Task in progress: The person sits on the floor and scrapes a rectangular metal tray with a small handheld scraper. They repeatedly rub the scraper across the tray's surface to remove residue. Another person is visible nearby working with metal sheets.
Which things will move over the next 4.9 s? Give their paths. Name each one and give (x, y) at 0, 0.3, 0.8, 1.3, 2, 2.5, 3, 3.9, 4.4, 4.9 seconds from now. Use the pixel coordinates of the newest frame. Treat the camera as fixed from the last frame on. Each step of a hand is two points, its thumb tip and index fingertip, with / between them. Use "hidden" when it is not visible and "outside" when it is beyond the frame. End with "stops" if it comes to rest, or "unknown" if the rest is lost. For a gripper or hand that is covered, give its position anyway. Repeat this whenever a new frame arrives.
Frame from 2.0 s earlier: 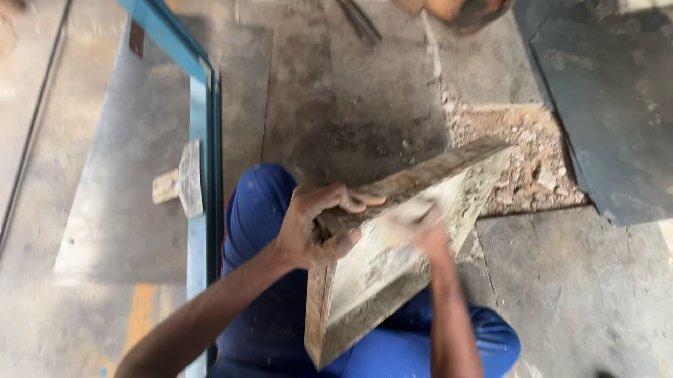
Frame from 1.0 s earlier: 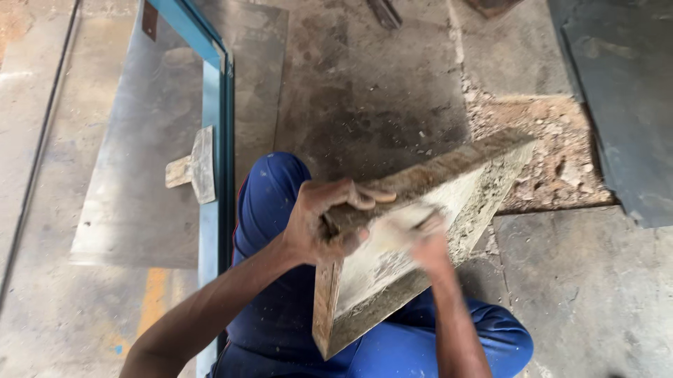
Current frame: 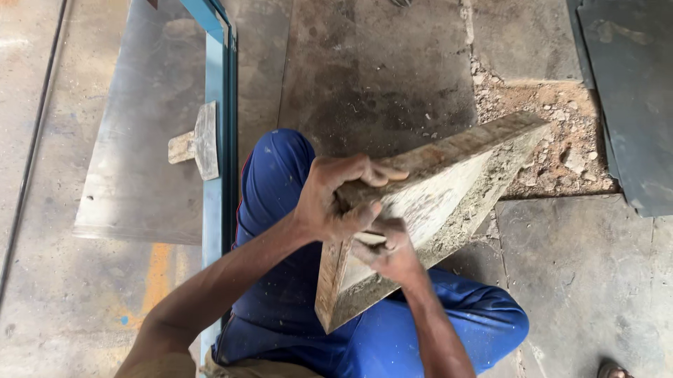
rectangular metal tray: (419, 210) (417, 213) (417, 208) (436, 213) (437, 219) (445, 216) (444, 215) (443, 200) (443, 203) (437, 209)
small flat scraper blade: (368, 242) (416, 206) (410, 204) (385, 231) (371, 223) (359, 251) (435, 212) (401, 230) (422, 226) (430, 217)
left hand: (380, 206)/(370, 189) (383, 217)/(375, 195) (379, 208)/(369, 189) (387, 224)/(374, 205) (380, 218)/(365, 201) (385, 221)/(370, 204) (382, 224)/(370, 202) (381, 208)/(372, 189) (384, 221)/(380, 196) (379, 223)/(363, 204)
right hand: (355, 244)/(357, 228) (406, 193)/(409, 196) (398, 193)/(400, 202) (364, 230)/(373, 235) (348, 224)/(354, 231) (348, 250)/(351, 242) (432, 202)/(435, 207) (392, 227)/(389, 220) (417, 215)/(419, 218) (425, 212)/(426, 208)

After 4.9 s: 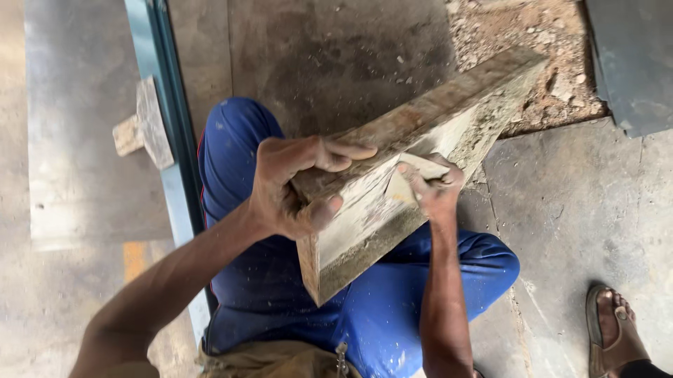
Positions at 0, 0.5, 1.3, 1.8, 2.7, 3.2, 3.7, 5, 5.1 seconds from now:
rectangular metal tray: (406, 170) (404, 166) (411, 167) (414, 185) (420, 174) (419, 192) (426, 210) (429, 211) (431, 203)
small flat scraper blade: (412, 175) (408, 177) (395, 191) (362, 213) (346, 212) (356, 202) (349, 210) (391, 179) (354, 204)
left hand: (340, 196)/(323, 176) (341, 192)/(327, 171) (340, 197)/(333, 175) (344, 210)/(329, 182) (346, 196)/(331, 175) (350, 196)/(344, 166) (351, 198)/(337, 180) (365, 195)/(359, 178) (363, 191)/(355, 174)
right hand: (406, 170)/(407, 165) (395, 176)/(392, 166) (371, 189)/(367, 183) (365, 206)/(370, 201) (339, 222)/(340, 220) (340, 198)/(341, 191) (336, 211)/(339, 203) (362, 182)/(361, 180) (360, 188)/(358, 181)

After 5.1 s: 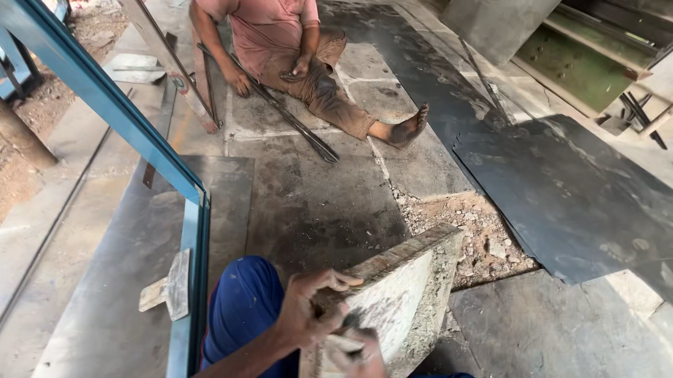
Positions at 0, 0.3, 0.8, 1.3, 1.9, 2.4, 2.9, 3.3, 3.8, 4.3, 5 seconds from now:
rectangular metal tray: (384, 313) (384, 305) (380, 306) (380, 281) (377, 268) (374, 262) (377, 261) (376, 265) (368, 263) stops
small flat scraper blade: (341, 349) (336, 356) (348, 337) (371, 308) (330, 309) (320, 306) (337, 315) (317, 319) (313, 316) (320, 310) (320, 307)
left hand: (340, 307)/(334, 295) (336, 302)/(322, 294) (341, 285)/(332, 276) (351, 250)/(340, 249) (337, 238)/(322, 241) (334, 234)/(322, 239) (330, 238)/(323, 240) (333, 233)/(326, 235) (316, 231)/(306, 241) (324, 238)/(322, 239) (327, 243)/(321, 247)
right hand: (345, 333)/(343, 327) (325, 349)/(327, 342) (346, 335)/(345, 328) (351, 306)/(347, 305) (326, 304)/(321, 296) (324, 301)/(321, 305) (322, 312)/(319, 312) (314, 321)/(319, 317) (314, 315)/(316, 311) (315, 310)/(313, 304) (319, 302)/(318, 298)

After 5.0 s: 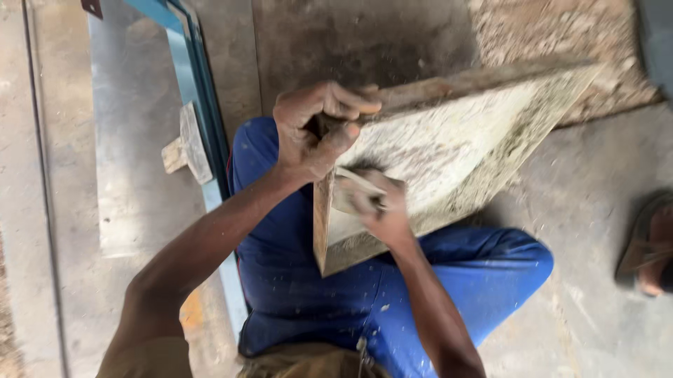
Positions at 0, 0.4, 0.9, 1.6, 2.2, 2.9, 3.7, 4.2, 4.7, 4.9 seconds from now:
rectangular metal tray: (433, 160) (420, 159) (417, 165) (421, 168) (420, 168) (413, 167) (420, 170) (424, 121) (429, 103) (424, 95)
small flat scraper blade: (354, 189) (365, 172) (366, 180) (365, 168) (380, 169) (355, 161) (355, 164) (443, 215) (420, 204) (438, 180)
left hand: (361, 125)/(351, 124) (357, 126)/(345, 127) (349, 130)/(341, 128) (349, 128)/(341, 128) (345, 131)/(334, 133) (344, 133)/(331, 131) (348, 137)/(340, 120) (370, 94)/(396, 28) (354, 81)/(381, 12) (352, 77)/(376, 9)
right hand: (353, 183)/(351, 177) (359, 167)/(361, 167) (346, 179)/(348, 181) (360, 165)/(364, 165) (360, 163)/(359, 157) (344, 163)/(350, 156) (357, 155)/(362, 152) (438, 210)/(448, 202) (408, 203)/(414, 197) (437, 177)/(441, 171)

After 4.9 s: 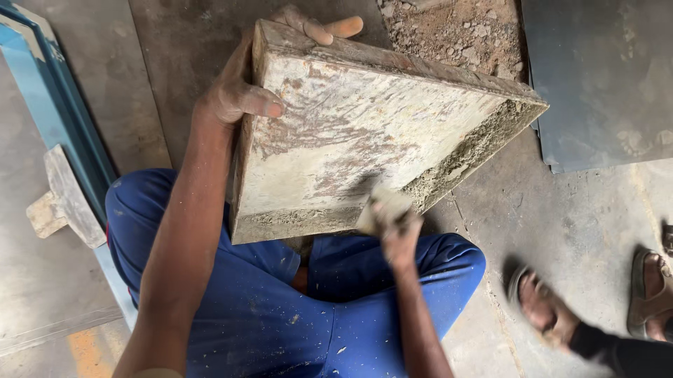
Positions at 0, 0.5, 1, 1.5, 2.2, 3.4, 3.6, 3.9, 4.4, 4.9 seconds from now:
rectangular metal tray: (363, 136) (368, 121) (360, 128) (354, 126) (354, 134) (357, 135) (364, 130) (360, 130) (351, 132) (352, 132)
small flat scraper blade: (383, 211) (406, 137) (431, 144) (420, 143) (368, 148) (386, 138) (409, 144) (419, 154) (372, 135) (370, 142)
left hand: (276, 120)/(294, 38) (274, 99)/(297, 28) (273, 90)/(298, 19) (268, 85)/(291, 23) (265, 92)/(285, 33) (271, 89)/(297, 28) (279, 91)/(292, 17) (283, 93)/(306, 30) (284, 79)/(275, 18) (283, 79)/(291, 14)
right hand: (382, 208)/(385, 201) (399, 130)/(398, 140) (440, 133)/(439, 140) (411, 130)/(413, 134) (362, 138)/(363, 142) (400, 132)/(406, 129) (403, 132)/(410, 137) (406, 140)/(401, 151) (410, 153)/(405, 145) (383, 136)/(386, 149)

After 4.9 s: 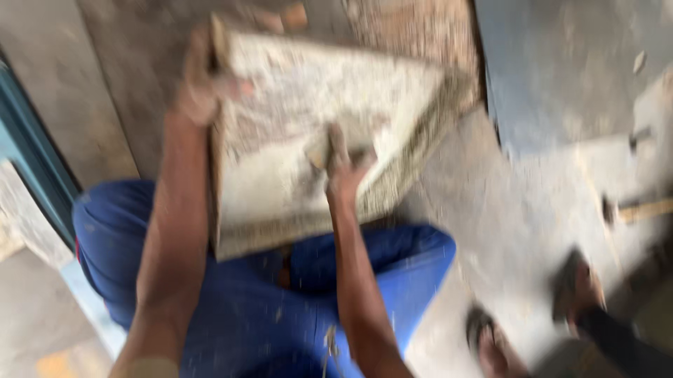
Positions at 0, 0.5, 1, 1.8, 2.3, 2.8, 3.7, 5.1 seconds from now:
rectangular metal tray: (321, 136) (323, 138) (319, 136) (315, 152) (323, 153) (325, 154) (314, 145) (308, 146)
small flat scraper blade: (339, 142) (364, 143) (381, 135) (400, 133) (397, 131) (413, 123) (378, 124) (381, 133)
left hand: (248, 87)/(252, 21) (254, 96)/(260, 37) (251, 99)/(264, 34) (251, 94)/(266, 25) (257, 123)/(274, 57) (252, 120)/(269, 54) (254, 110)/(273, 47) (255, 93)/(265, 38)
right hand: (351, 136)/(355, 147) (371, 142)/(381, 143) (366, 120)/(364, 136) (383, 121)/(393, 116) (385, 119)/(384, 136) (402, 107)/(407, 112) (368, 123)/(363, 129) (358, 137)/(358, 138)

